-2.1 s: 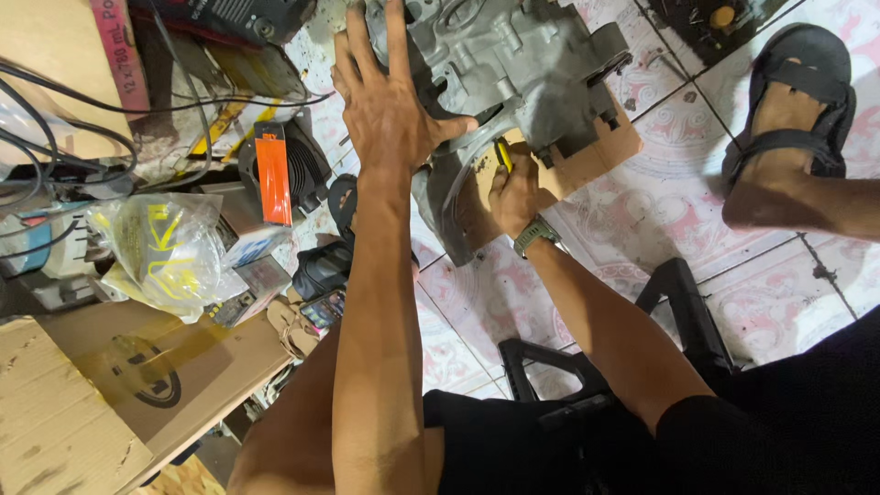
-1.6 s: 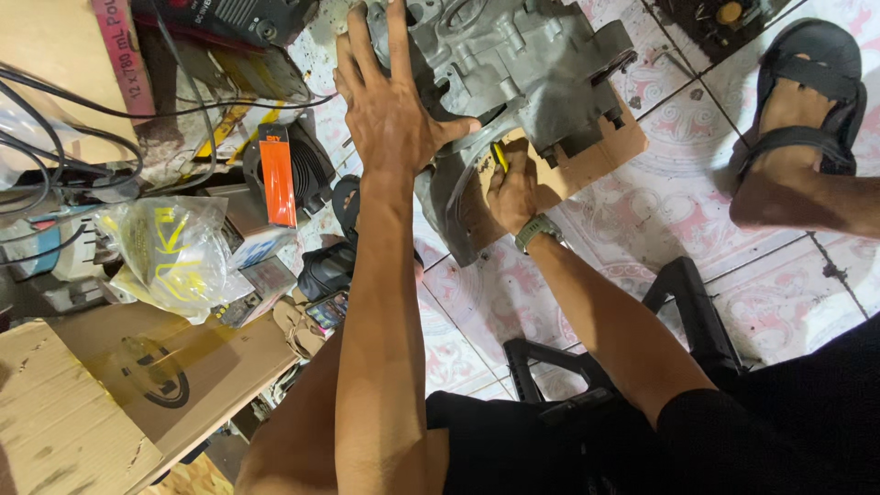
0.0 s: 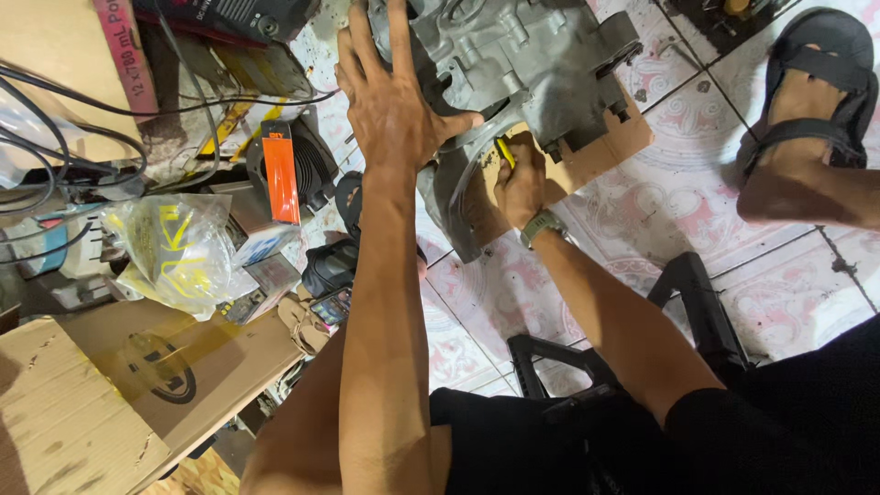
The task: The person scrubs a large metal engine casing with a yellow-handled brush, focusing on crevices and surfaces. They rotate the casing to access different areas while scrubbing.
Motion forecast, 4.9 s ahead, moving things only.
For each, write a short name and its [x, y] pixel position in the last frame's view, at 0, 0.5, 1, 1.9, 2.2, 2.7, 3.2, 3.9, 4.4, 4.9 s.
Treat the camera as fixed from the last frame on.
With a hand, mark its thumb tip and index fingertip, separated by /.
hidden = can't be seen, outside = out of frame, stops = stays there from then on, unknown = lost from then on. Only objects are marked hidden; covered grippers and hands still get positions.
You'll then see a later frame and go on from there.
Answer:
yellow-handled tool: [507, 154] [502, 157] [507, 145] [508, 156] [503, 156] [496, 162] [493, 171] [491, 162] [485, 184] [499, 147]
right hand: [511, 165]/[508, 153] [507, 171]/[507, 158] [512, 159]/[510, 153] [512, 164]/[514, 158] [506, 167]/[509, 159] [495, 172]/[501, 163] [499, 182]/[497, 171] [496, 191]/[490, 161] [489, 211]/[486, 193] [508, 179]/[497, 145]

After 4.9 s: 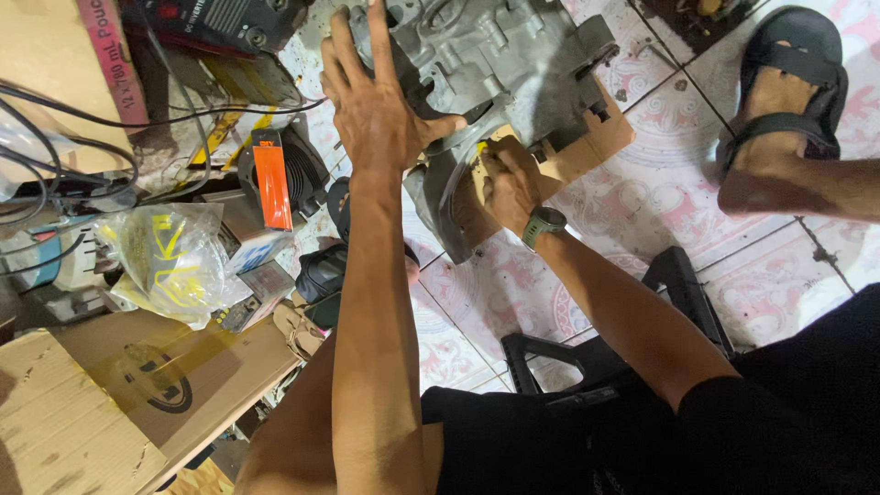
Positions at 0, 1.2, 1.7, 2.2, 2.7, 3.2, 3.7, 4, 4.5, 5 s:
yellow-handled tool: [484, 150] [493, 168] [483, 154] [483, 146] [481, 151] [488, 150] [488, 148] [487, 149] stops
gray metal engine casing: [495, 67] [491, 57] [480, 53] [481, 52] [485, 49] stops
left hand: [466, 124]/[372, 4] [448, 112]/outside [432, 110]/outside [432, 108]/outside [431, 104]/outside [429, 106]/outside [434, 108]/outside [432, 108]/outside [436, 104]/outside [432, 105]/outside
right hand: [494, 181]/[483, 148] [501, 192]/[500, 169] [491, 179]/[486, 156] [489, 188]/[488, 160] [493, 190]/[484, 167] [499, 191]/[494, 165] [498, 179]/[491, 181] [496, 193]/[494, 165] stops

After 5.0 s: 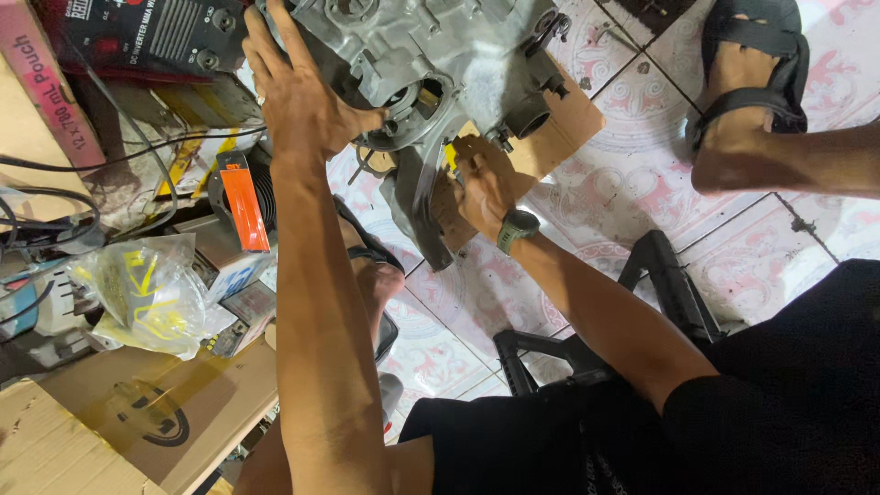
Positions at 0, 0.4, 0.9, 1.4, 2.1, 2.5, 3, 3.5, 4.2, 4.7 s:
yellow-handled tool: [451, 157] [453, 159] [453, 162] [454, 161] [455, 158] [462, 169] [454, 160] [447, 181] [503, 202] [564, 178]
gray metal engine casing: [441, 52] [440, 51] [437, 52] [437, 53] [435, 56] [436, 53] [436, 55] [435, 52] [433, 76] [449, 68]
right hand: [463, 186]/[462, 170] [466, 181]/[454, 156] [461, 179]/[456, 167] [465, 182]/[459, 162] [466, 185]/[467, 166] [467, 183]/[469, 162] [465, 194]/[464, 172] [459, 209]/[457, 187] [519, 214]/[502, 190] [581, 183]/[577, 177]

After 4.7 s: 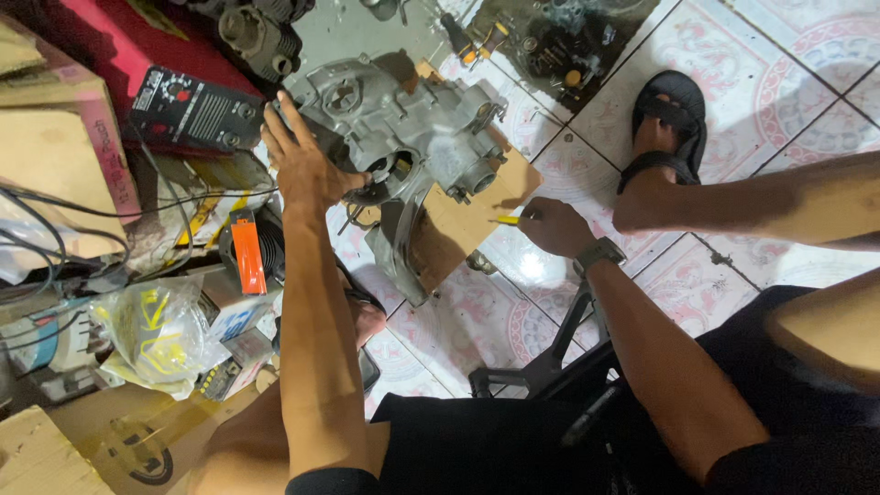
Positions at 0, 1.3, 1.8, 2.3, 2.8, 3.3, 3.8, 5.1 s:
yellow-handled tool: [510, 220] [528, 177] [536, 144] [518, 143] [506, 151] [500, 156] [511, 116] [504, 167]
right hand: [522, 223]/[522, 220] [533, 189]/[535, 177] [540, 154]/[539, 141] [529, 148]/[521, 139] [513, 159]/[513, 151] [507, 167]/[508, 160] [514, 127]/[516, 97] [513, 176]/[509, 170]

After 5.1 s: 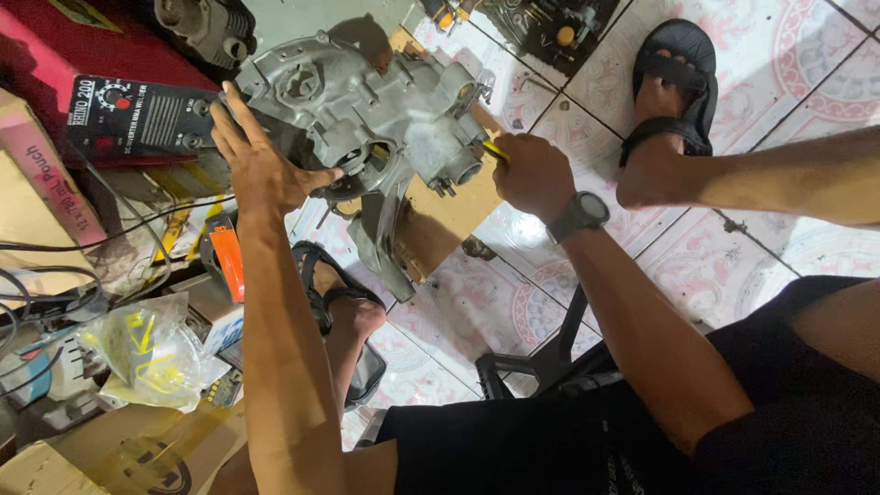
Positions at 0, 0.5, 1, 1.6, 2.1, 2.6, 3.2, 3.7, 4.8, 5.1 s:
yellow-handled tool: [495, 151] [487, 152] [488, 153] [495, 176] [518, 127] [552, 104] [520, 151] stops
left hand: [344, 172]/[223, 90] [344, 169]/[224, 88] [343, 168]/[224, 86] [330, 159]/[224, 87] [322, 159]/[222, 83] [341, 176]/[221, 84] stops
right hand: [505, 162]/[501, 154] [497, 175]/[492, 152] [496, 175]/[492, 150] [500, 191]/[498, 169] [522, 145]/[522, 118] [549, 106]/[556, 104] [496, 141]/[504, 126] [491, 143]/[494, 130] [494, 140]/[494, 130] [497, 138]/[497, 128]

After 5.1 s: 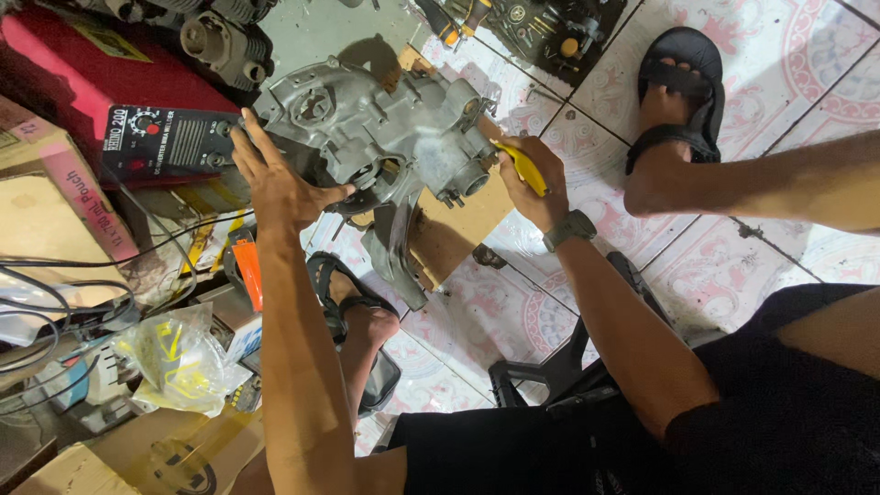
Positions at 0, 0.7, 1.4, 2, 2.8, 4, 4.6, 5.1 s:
yellow-handled tool: [524, 166] [514, 175] [509, 140] [509, 130] [511, 130] [503, 146] [493, 142] [490, 136]
right hand: [499, 153]/[499, 144] [489, 164]/[487, 153] [479, 150]/[482, 138] [483, 147]/[483, 135] [477, 130]/[482, 122] [476, 130]/[482, 122] [462, 149]/[460, 135] [457, 145]/[454, 135]

